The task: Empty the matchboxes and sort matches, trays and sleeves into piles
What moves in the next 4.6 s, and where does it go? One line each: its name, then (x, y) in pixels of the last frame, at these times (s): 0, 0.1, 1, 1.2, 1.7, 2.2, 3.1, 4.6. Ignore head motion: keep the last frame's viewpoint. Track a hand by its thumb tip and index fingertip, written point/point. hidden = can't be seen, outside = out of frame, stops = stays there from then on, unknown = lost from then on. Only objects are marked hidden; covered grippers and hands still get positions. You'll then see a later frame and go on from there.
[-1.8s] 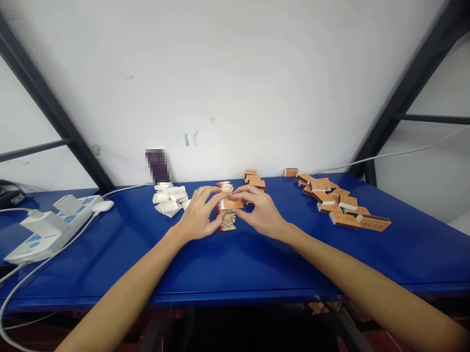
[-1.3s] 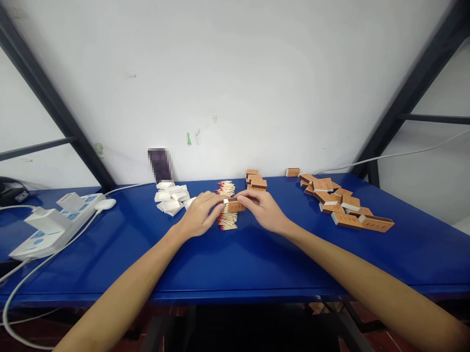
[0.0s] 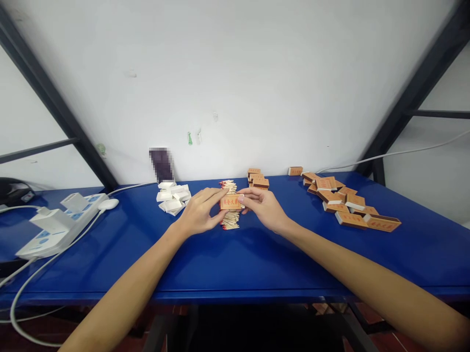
orange matchbox sleeve: (231, 202) (230, 202) (210, 192) (208, 191) (210, 192) stops
white matchbox tray: hidden hidden (236, 196) (235, 191) (228, 187) (225, 196) (227, 191) (227, 187)
left hand: (226, 208)/(233, 191) (224, 208)/(231, 193) (207, 199)/(210, 187) stops
right hand: (237, 198)/(236, 195) (237, 197)/(236, 195) (240, 189)/(239, 191) (238, 184)/(237, 185) (231, 183)/(231, 184) (230, 194)/(227, 193) (231, 191)/(229, 191) (233, 185)/(230, 185)

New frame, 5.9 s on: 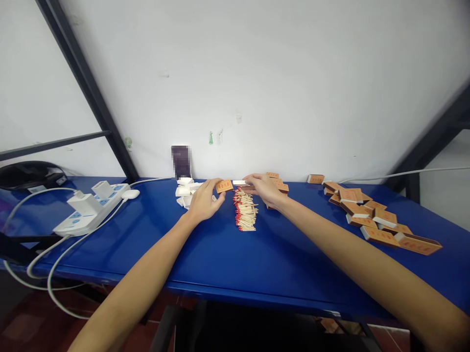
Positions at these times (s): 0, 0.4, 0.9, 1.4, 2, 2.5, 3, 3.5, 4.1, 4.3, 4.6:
orange matchbox sleeve: (224, 186) (228, 185) (243, 198) (277, 182) (288, 177) (283, 182) stops
white matchbox tray: (239, 183) (241, 181) (240, 190) (239, 201) (230, 193) (217, 195) (211, 195) hidden hidden hidden (214, 193)
orange matchbox sleeve: (386, 218) (386, 218) (386, 218) (386, 218) (386, 218) (386, 218) (370, 216) (357, 213) (331, 205) (312, 209) (273, 210)
left hand: (223, 192)/(223, 182) (227, 193)/(227, 181) (242, 205)/(243, 189) (244, 211)/(244, 193) (234, 200)/(236, 196) (217, 201)/(216, 195) (214, 196)/(210, 196) (223, 193)/(224, 191) (231, 199)/(234, 197) (235, 199)/(240, 193) (255, 219)/(263, 207)
right hand: (245, 181)/(243, 182) (246, 181)/(245, 182) (248, 187)/(238, 196) (276, 182)/(274, 180) (290, 176)/(289, 177) (292, 173)/(288, 176) (345, 206)/(343, 192) (349, 217)/(341, 208) (319, 212)/(316, 205) (309, 218)/(302, 200) (265, 215)/(261, 208)

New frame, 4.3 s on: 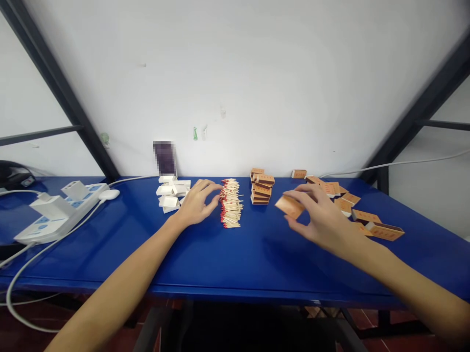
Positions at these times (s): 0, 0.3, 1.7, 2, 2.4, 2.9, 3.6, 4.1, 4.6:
orange matchbox sleeve: (290, 205) (249, 208) (239, 205) (248, 210) (246, 213) (254, 201) (244, 200) (240, 201) (241, 198)
white matchbox tray: hidden hidden (223, 209) (232, 219) (234, 220) hidden hidden hidden hidden
left hand: (219, 197)/(224, 191) (238, 217)/(245, 204) (236, 209)/(240, 197) (236, 223)/(246, 197) (234, 225)/(252, 201) (239, 213)/(243, 192) (232, 208)/(232, 192) (235, 211)/(230, 196) (234, 207)/(233, 191)
right hand: (290, 213)/(283, 196) (247, 213)/(243, 206) (244, 201)/(243, 203) (245, 204)/(243, 201) (247, 201)/(244, 196) (251, 196)/(255, 192) (247, 201)/(254, 197) (245, 201)/(243, 197) (245, 199)/(243, 197)

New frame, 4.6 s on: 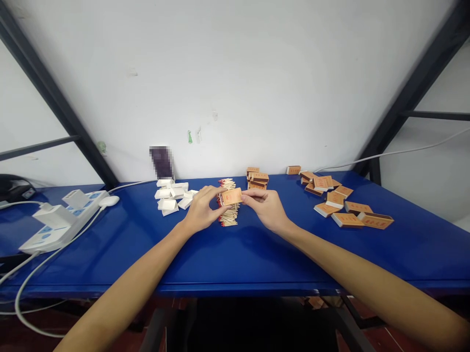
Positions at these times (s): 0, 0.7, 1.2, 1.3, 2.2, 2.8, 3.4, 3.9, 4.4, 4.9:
orange matchbox sleeve: (231, 197) (235, 205) (232, 212) (232, 212) (225, 183) (229, 190) (234, 190) (238, 189) (251, 168) (262, 168)
left hand: (230, 205)/(227, 190) (213, 191)/(206, 204) (227, 209)/(221, 214) (227, 209)/(220, 216) (222, 179)/(217, 184) (222, 196)/(218, 191) (219, 197)/(217, 191) (219, 197)/(216, 191) (220, 196)/(218, 190) (220, 191)/(218, 187)
right hand: (239, 197)/(238, 196) (237, 206)/(243, 202) (237, 216)/(239, 211) (236, 217)/(240, 212) (229, 180)/(227, 181) (234, 192)/(229, 191) (241, 191)/(235, 192) (247, 189)/(240, 190) (258, 173)/(254, 169) (267, 170)/(263, 167)

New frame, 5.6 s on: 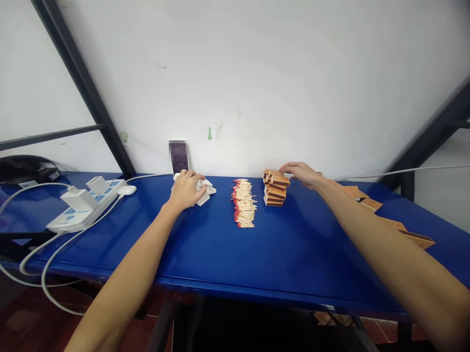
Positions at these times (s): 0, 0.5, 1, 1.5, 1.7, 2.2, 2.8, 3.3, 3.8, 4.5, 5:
orange matchbox sleeve: (350, 192) (349, 193) (349, 194) (316, 182) (285, 193) (257, 200) (263, 201) (255, 205) (255, 206) (255, 205) (252, 213)
white matchbox tray: hidden hidden hidden hidden (269, 193) (242, 200) (259, 213) hidden hidden hidden (240, 213)
left hand: (206, 185)/(205, 182) (199, 183)/(197, 183) (212, 185)/(214, 188) (232, 197)/(234, 199) (245, 208)/(252, 195) (245, 207)/(250, 191) (259, 225)/(266, 201) (254, 218)/(259, 192) (244, 211)/(253, 193) (249, 214)/(247, 202) (243, 221)/(244, 205)
right hand: (281, 170)/(279, 173) (334, 195)/(330, 189) (341, 201)/(338, 189) (321, 192)/(309, 182) (292, 200)/(281, 188) (263, 207)/(255, 197) (260, 203)/(256, 192) (258, 217)/(252, 191) (261, 210)/(253, 198) (260, 213)/(251, 202) (253, 217)/(251, 207)

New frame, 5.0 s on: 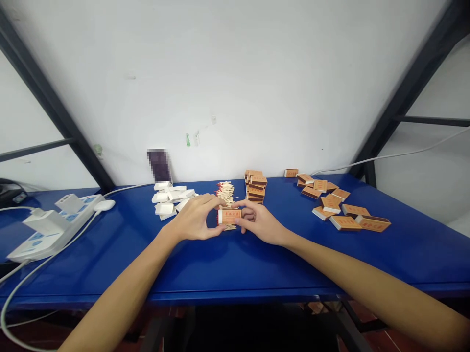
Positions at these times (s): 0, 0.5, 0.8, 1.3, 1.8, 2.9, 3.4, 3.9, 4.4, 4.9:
orange matchbox sleeve: (231, 216) (231, 218) (238, 216) (247, 212) (277, 184) (270, 183) stops
white matchbox tray: (220, 217) (220, 219) (222, 218) (223, 216) (223, 214) (195, 194) (190, 192) (188, 192) stops
left hand: (224, 225)/(224, 209) (218, 227)/(215, 218) (217, 226)/(213, 218) (217, 224)/(214, 215) (217, 223)/(214, 213) (196, 196)/(188, 187) (199, 201)/(197, 195) (199, 195)/(198, 188) (228, 245)/(234, 201) (229, 234)/(232, 199)
right hand: (233, 220)/(231, 210) (233, 220)/(232, 214) (240, 216)/(239, 212) (250, 212)/(248, 209) (281, 180)/(277, 179) (285, 182)/(279, 175) (292, 189)/(297, 185) (295, 187)/(296, 181) (297, 178)/(296, 172) (292, 176)/(292, 169)

